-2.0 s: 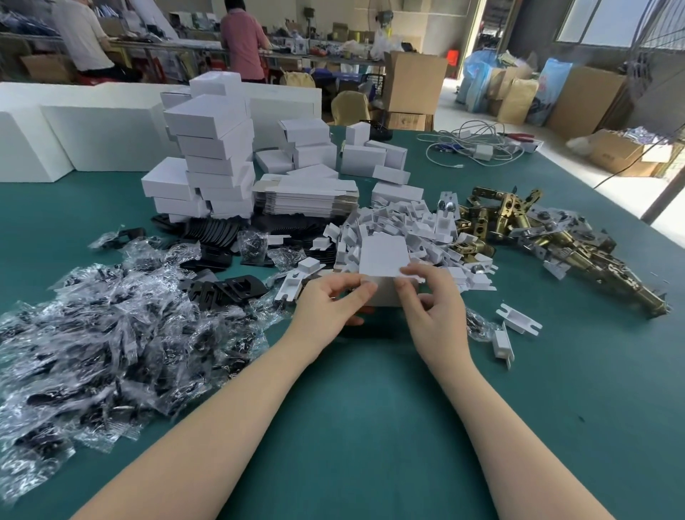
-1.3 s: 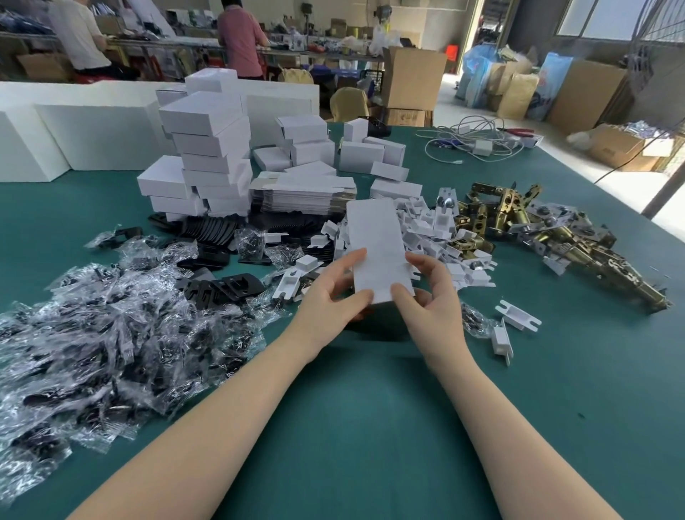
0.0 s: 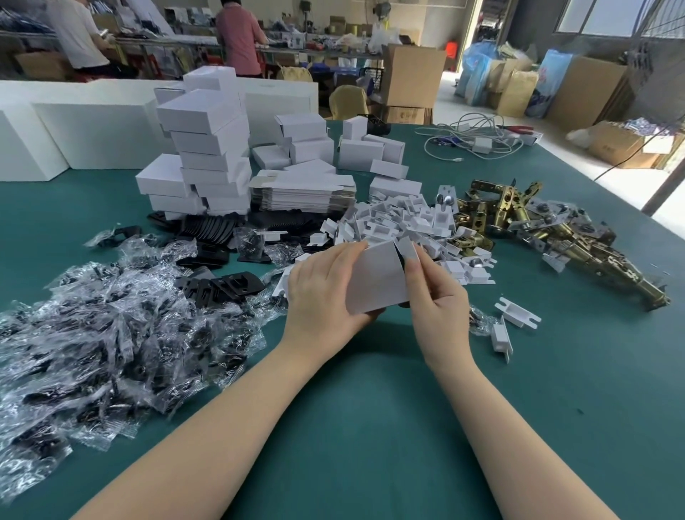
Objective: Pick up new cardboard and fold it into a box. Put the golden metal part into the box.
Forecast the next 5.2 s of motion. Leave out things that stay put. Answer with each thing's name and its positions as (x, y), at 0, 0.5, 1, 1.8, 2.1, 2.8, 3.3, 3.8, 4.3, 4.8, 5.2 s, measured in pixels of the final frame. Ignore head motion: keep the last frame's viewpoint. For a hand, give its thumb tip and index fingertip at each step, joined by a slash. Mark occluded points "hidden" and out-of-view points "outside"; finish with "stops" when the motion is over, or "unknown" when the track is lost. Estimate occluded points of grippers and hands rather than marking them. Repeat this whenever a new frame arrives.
white cardboard box: (369, 279) (369, 279) (368, 279) (364, 276) (363, 275) (355, 269) (359, 278) (413, 240) (378, 270) (381, 269) (379, 278)
left hand: (378, 307)/(359, 242) (376, 308)/(359, 243) (368, 312)/(359, 244) (370, 309)/(351, 241) (363, 309)/(349, 239) (371, 295)/(339, 234) (358, 306)/(352, 238) (377, 273)/(320, 212) (371, 282)/(359, 234) (373, 285)/(349, 225) (374, 305)/(370, 274)
right hand: (410, 261)/(405, 240) (405, 264)/(404, 240) (405, 267)/(405, 239) (392, 272)/(390, 237) (379, 285)/(388, 239) (386, 281)/(389, 250) (367, 319)/(363, 251) (403, 275)/(420, 265) (379, 282)/(405, 236) (379, 286)/(415, 230) (397, 274)/(420, 232)

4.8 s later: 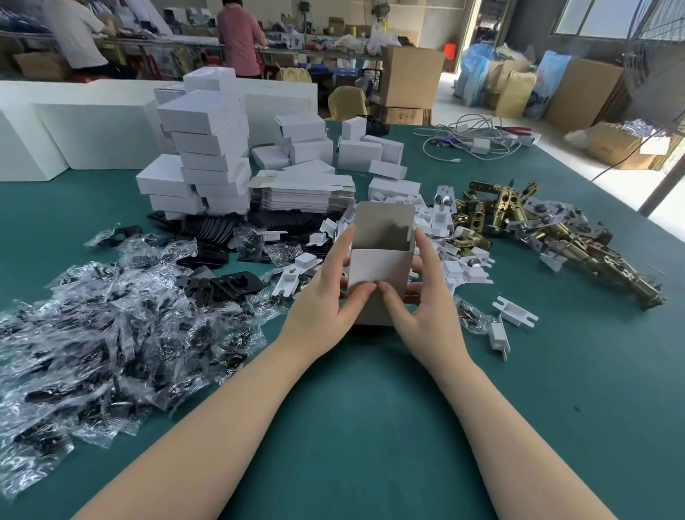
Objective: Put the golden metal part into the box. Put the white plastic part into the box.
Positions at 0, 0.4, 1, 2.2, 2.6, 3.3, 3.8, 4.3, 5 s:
golden metal latch: (468, 242) (468, 242) (466, 241) (492, 187) (433, 144) (369, 234) hidden hidden hidden
white plastic part: (514, 312) (514, 312) (514, 312) (514, 312) (514, 312) (514, 312) (514, 312) (514, 312) (505, 298)
left hand: (372, 284)/(348, 224) (373, 304)/(369, 273) (375, 305)/(370, 274) (376, 304)/(372, 271) (366, 292)/(360, 264) (364, 287)/(362, 259) (365, 287)/(365, 258) (365, 291)/(357, 262) (365, 296)/(357, 267)
right hand: (378, 284)/(414, 230) (396, 273)/(418, 231) (473, 239)/(462, 233) (507, 187)/(511, 188) (458, 113)/(459, 110) (366, 223)/(366, 215) (381, 210)/(382, 197) (379, 276)/(381, 267) (514, 305)/(513, 293)

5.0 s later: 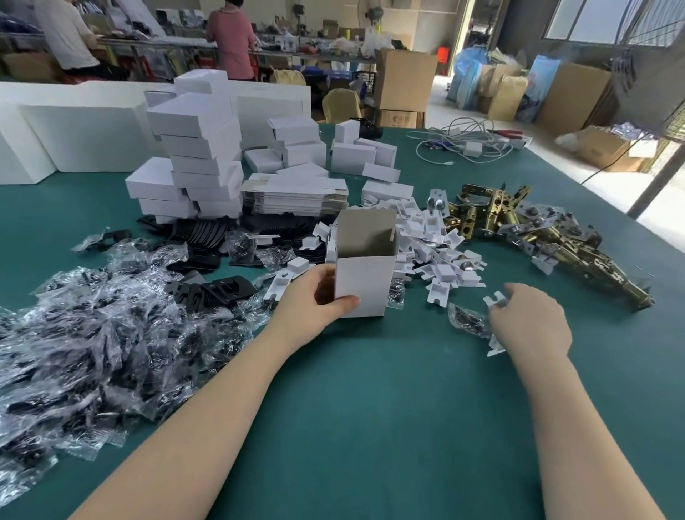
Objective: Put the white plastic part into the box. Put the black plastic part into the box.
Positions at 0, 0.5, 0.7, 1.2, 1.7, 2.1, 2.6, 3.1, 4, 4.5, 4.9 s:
white plastic part: (497, 301) (423, 246) (391, 217) hidden hidden hidden hidden hidden hidden hidden hidden
black plastic plate: (231, 288) (231, 288) (231, 288) (231, 288) (231, 288) (231, 288) (231, 288) (237, 287) (276, 212) (279, 204) (363, 218)
left hand: (357, 300)/(349, 271) (356, 299)/(349, 271) (356, 299)/(352, 269) (356, 301)/(352, 273) (346, 301)/(352, 263) (260, 214)/(271, 186) (215, 246)/(224, 239) (240, 296)/(241, 278) (276, 218)/(285, 193) (285, 204)/(286, 205) (368, 224)/(377, 202)
right hand: (506, 308)/(504, 296) (426, 244)/(430, 244) (402, 215)/(409, 221) (388, 241)/(396, 247) (352, 296)/(367, 270) (358, 294)/(368, 280) stops

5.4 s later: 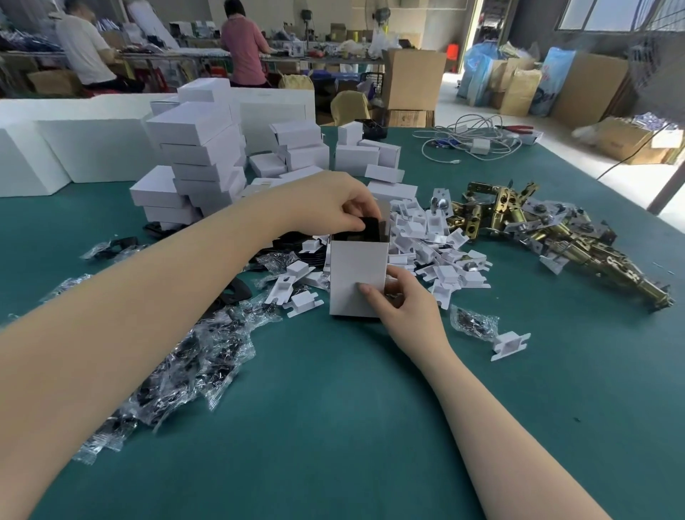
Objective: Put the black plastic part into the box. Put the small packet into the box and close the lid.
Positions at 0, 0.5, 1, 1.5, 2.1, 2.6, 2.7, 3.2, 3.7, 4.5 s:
black plastic plate: (362, 229) (364, 230) (374, 236) hidden hidden hidden hidden hidden hidden hidden
small clear packet of screws: (229, 261) (229, 261) (229, 261) (229, 261) (229, 261) (239, 262) (245, 257) (250, 193) (365, 234) (365, 242)
left hand: (365, 222)/(384, 220) (367, 217)/(388, 216) (367, 230)/(388, 227) (362, 232)/(379, 228) (355, 287)/(347, 259) (231, 272)/(233, 245) (241, 271)/(243, 249) (249, 193)/(257, 180) (365, 233)/(376, 223) (364, 219)/(372, 228)

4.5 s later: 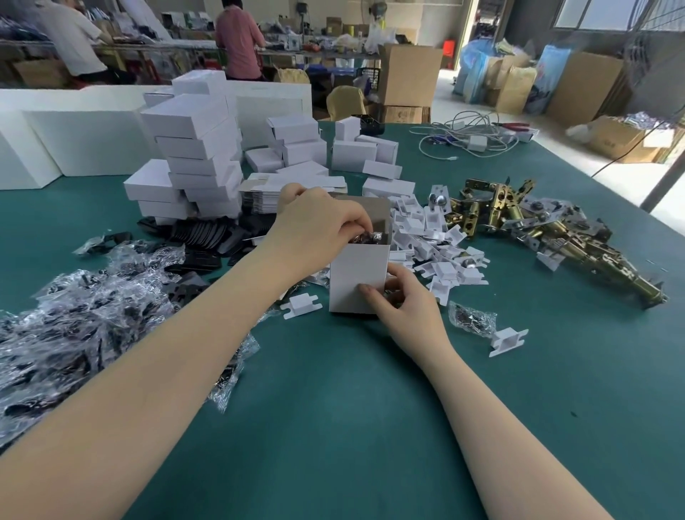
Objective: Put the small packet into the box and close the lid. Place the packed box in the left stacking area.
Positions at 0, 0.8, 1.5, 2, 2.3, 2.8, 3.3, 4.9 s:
white cardboard box: (360, 266) (367, 266) (361, 265) (361, 272) (360, 278) stops
left hand: (364, 215)/(372, 224) (348, 242)/(363, 240) (344, 263)/(338, 227) (339, 246)/(336, 210) (344, 260)/(349, 249) (345, 254)/(352, 244) (347, 246)/(347, 236) (370, 250)/(379, 225)
right hand: (364, 287)/(372, 266) (363, 288)/(372, 267) (379, 264)/(384, 233) (391, 251)/(381, 223) (375, 266)/(373, 250) (372, 261)/(373, 245) (373, 248)/(376, 238) (362, 313)/(383, 251)

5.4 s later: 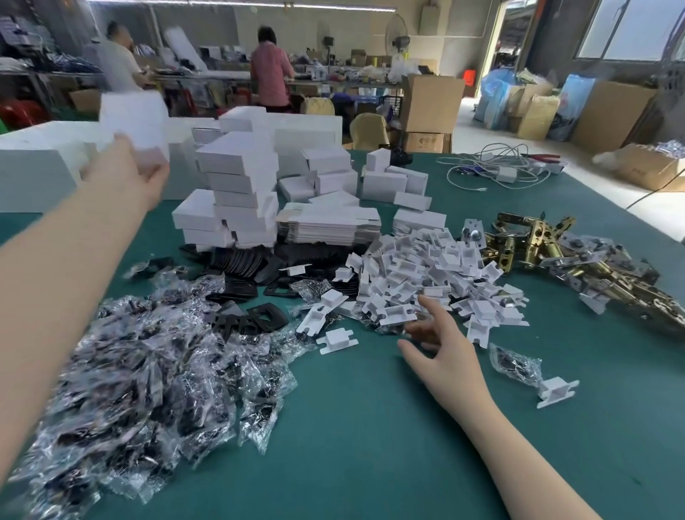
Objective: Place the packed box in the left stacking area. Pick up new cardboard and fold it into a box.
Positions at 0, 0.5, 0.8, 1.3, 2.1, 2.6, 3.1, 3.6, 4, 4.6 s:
white cardboard box: (286, 252) (188, 193) (195, 197) stops
flat white cardboard box blank: (326, 213) (326, 213) (326, 213) (332, 212) (378, 163) (392, 274) (384, 276) (393, 279) (396, 281) (403, 292)
right hand: (401, 341)/(414, 296) (404, 334)/(407, 300) (401, 331)/(406, 306) (402, 329)/(402, 312) (402, 329)/(396, 323) (432, 313)/(418, 316) (392, 335)/(388, 306) (409, 324)/(430, 289) (407, 325)/(414, 297) (441, 327)/(431, 292)

